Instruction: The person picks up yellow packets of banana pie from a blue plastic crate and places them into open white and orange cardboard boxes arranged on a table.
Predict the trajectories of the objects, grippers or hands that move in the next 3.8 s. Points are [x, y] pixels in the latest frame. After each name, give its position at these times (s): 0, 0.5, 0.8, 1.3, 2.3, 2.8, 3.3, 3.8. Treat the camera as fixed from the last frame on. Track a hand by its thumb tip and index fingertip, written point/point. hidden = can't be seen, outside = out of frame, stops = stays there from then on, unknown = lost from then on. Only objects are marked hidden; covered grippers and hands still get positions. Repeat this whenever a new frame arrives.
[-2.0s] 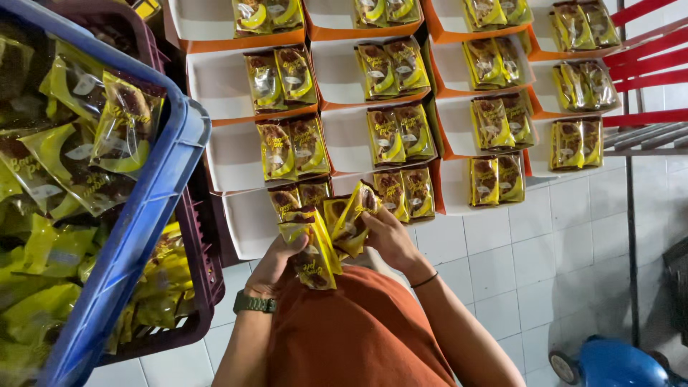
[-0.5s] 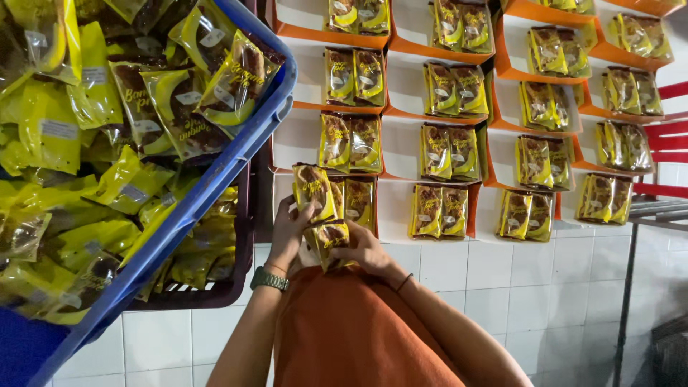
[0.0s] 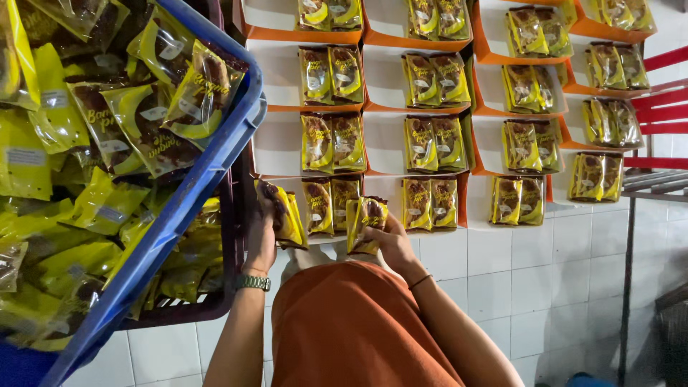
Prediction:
bunch of yellow banana pie packets: [283, 213] [285, 205] [297, 208] [293, 199] [296, 206] stops
bunch of yellow banana pie packets: [365, 225] [386, 227] [384, 225] [273, 214] [273, 205] stops
left hand: [265, 199]/[264, 196] [283, 197]/[275, 208] [298, 219]/[295, 203] [253, 236]/[246, 219] [281, 227]/[280, 205] [301, 216]/[282, 189] [180, 239]/[201, 242] [70, 120]/[67, 140]
right hand: [364, 238]/[367, 221] [384, 240]/[387, 224] [384, 235]/[386, 225] [274, 220]/[276, 220] [299, 222]/[291, 194] [305, 229]/[302, 200] [266, 173]/[254, 183] [182, 109]/[180, 80]

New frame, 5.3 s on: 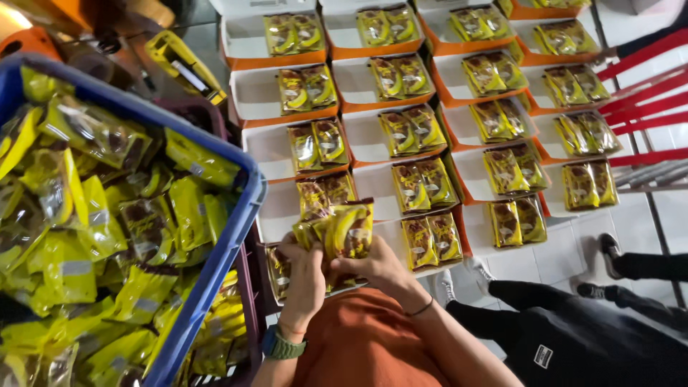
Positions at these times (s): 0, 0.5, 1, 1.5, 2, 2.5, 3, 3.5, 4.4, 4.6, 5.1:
bunch of yellow banana pie packets: [312, 234] [351, 230] [366, 278] [379, 257] [357, 250] [380, 264] [376, 255] [362, 256] [380, 243] stops
bunch of yellow banana pie packets: [349, 229] [398, 230] [412, 246] [424, 246] [421, 258] [415, 249] [394, 240] [389, 243] [408, 237] [405, 237] [404, 241]
left hand: [316, 251]/[305, 239] [365, 243]/[351, 240] [389, 274]/[392, 254] [386, 239]/[363, 247] [376, 252]/[370, 241] [391, 264]/[391, 267] [387, 248]/[388, 254] [380, 251]/[365, 254] [384, 249]/[372, 247] [383, 253]/[371, 249] [390, 263]/[403, 238]
right hand: [333, 271]/[333, 260] [380, 261]/[376, 253] [414, 291]/[408, 266] [401, 262]/[406, 264] [427, 284]/[424, 255] [415, 248]/[412, 244] [391, 250]/[405, 242] [382, 254]/[390, 238] [385, 248]/[399, 238] [384, 248]/[395, 242] [398, 260]/[414, 230]

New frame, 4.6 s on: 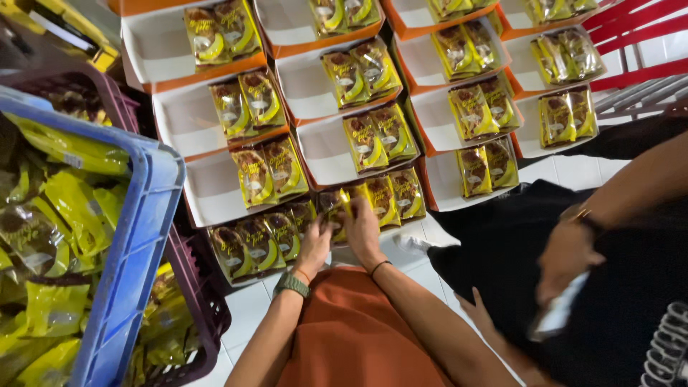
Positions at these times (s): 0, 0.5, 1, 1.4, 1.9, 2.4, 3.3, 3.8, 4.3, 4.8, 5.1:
bunch of yellow banana pie packets: hidden hidden hidden hidden outside outside outside [15, 223] [270, 264] [275, 235] [280, 221]
bunch of yellow banana pie packets: hidden hidden hidden hidden [74, 234] [48, 235] [173, 238] [223, 257] [306, 259] [318, 227] [321, 217]
left hand: [332, 225]/[323, 219] [343, 234]/[355, 205] [343, 239]/[340, 205] [35, 243]/[39, 238] outside/[4, 264] outside outside [9, 228]/[38, 205] [260, 266]/[282, 243] [287, 265]/[279, 239] [270, 219]/[287, 206]
right hand: [337, 217]/[349, 209] [354, 228]/[368, 194] [345, 227]/[346, 200] [303, 215]/[291, 207] [89, 213]/[19, 194] [91, 237]/[79, 238] [236, 257]/[237, 257] [299, 282]/[289, 277] [316, 260]/[323, 201] [337, 239]/[336, 202] [327, 249]/[333, 208]

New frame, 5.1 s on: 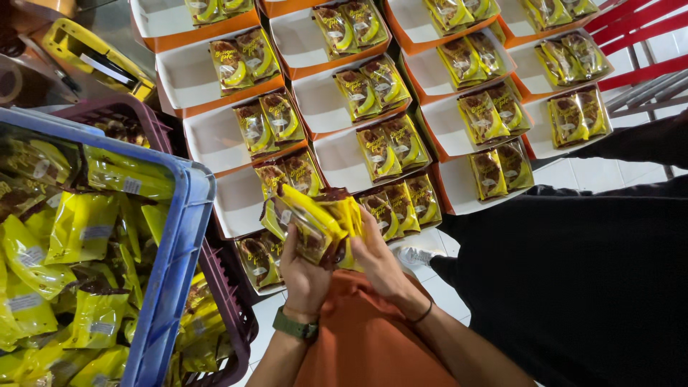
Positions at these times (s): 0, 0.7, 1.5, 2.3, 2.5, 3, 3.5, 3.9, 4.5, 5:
bunch of yellow banana pie packets: [303, 226] [317, 224] [305, 227] [326, 225] [314, 207] [321, 173] [320, 175] [336, 169] [332, 159] [334, 159]
bunch of yellow banana pie packets: [342, 220] [361, 200] [371, 196] [364, 200] [369, 174] [344, 164] [346, 160] [359, 155] stops
left hand: [294, 224]/[309, 212] [319, 225]/[321, 246] [306, 238]/[298, 224] [358, 229]/[332, 217] [327, 195]/[310, 198] [330, 168]/[318, 181] [328, 172]/[317, 183] [346, 168]/[335, 173] [338, 172]/[324, 149] [329, 195]/[329, 176]
right hand: [349, 249]/[352, 211] [354, 220]/[351, 190] [361, 213]/[365, 194] [358, 212]/[359, 197] [369, 182]/[368, 182] [364, 173]/[360, 164] [349, 171]/[346, 158] [362, 171]/[359, 165] [342, 187]/[343, 171] [346, 188]/[344, 177]

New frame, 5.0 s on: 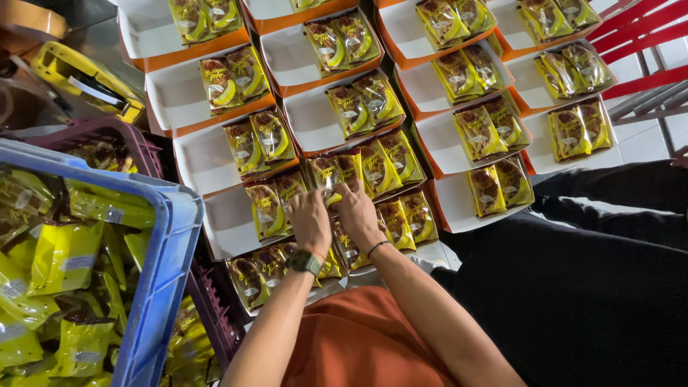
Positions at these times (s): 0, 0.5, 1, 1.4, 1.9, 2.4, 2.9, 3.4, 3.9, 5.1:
bunch of yellow banana pie packets: [326, 180] [324, 179] [324, 181] [315, 189] stops
bunch of yellow banana pie packets: [350, 170] [350, 173] [349, 177] [350, 171] [342, 182] stops
bunch of yellow banana pie packets: hidden hidden hidden hidden [77, 253] [26, 317] [88, 281] [57, 258] [261, 254] [282, 267]
bunch of yellow banana pie packets: hidden hidden hidden hidden hidden [104, 229] [83, 198] [296, 238] [272, 213] [345, 256]
left hand: [321, 215]/[321, 197] [326, 208]/[328, 187] [343, 207]/[334, 183] [327, 209]/[332, 195] [119, 253]/[91, 267] outside/[21, 270] [87, 271]/[110, 263] [72, 260]/[74, 261] [276, 318]/[285, 295] [288, 257]/[297, 252]
right hand: [338, 209]/[336, 197] [350, 209]/[341, 207] [367, 185]/[356, 172] [350, 185]/[347, 168] [194, 251]/[147, 250] [113, 242]/[106, 210] [93, 237]/[105, 205] [291, 263]/[284, 248] [310, 220]/[280, 268] [334, 295]/[335, 265]

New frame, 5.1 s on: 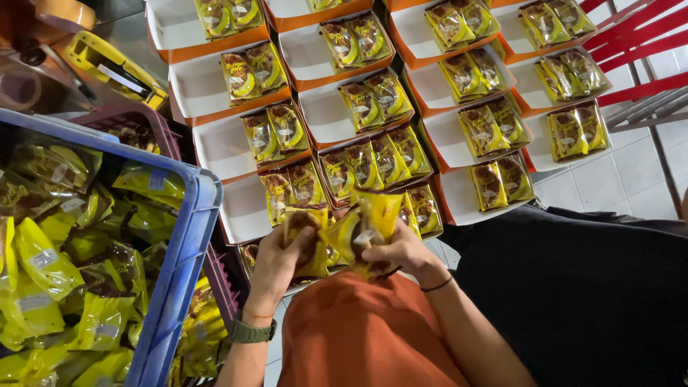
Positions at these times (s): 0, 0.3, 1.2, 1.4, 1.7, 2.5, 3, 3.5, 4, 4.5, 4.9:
bunch of yellow banana pie packets: [305, 241] [318, 246] [309, 244] [298, 238] [296, 233] [283, 229] [294, 218] [292, 203] [295, 135] [321, 111] [320, 112]
bunch of yellow banana pie packets: [365, 230] [356, 221] [345, 214] [364, 192] [356, 202] [332, 217] [321, 266] [340, 202] [371, 137] [366, 90] [372, 102]
left hand: [312, 230]/[318, 229] [310, 212]/[338, 218] [335, 256]/[331, 229] [292, 250]/[303, 238] [294, 240]/[297, 238] [278, 234]/[295, 225] [280, 237]/[299, 226] [294, 205]/[306, 207] [317, 130]/[298, 134] [330, 131]/[328, 125] [339, 118]/[320, 110]
right hand: [355, 266]/[355, 239] [347, 257]/[344, 235] [343, 246]/[337, 233] [352, 217]/[361, 215] [362, 208]/[352, 209] [335, 240]/[350, 230] [324, 266]/[309, 255] [346, 207]/[345, 204] [382, 142]/[392, 108] [384, 77]/[396, 71] [382, 84]/[382, 87]

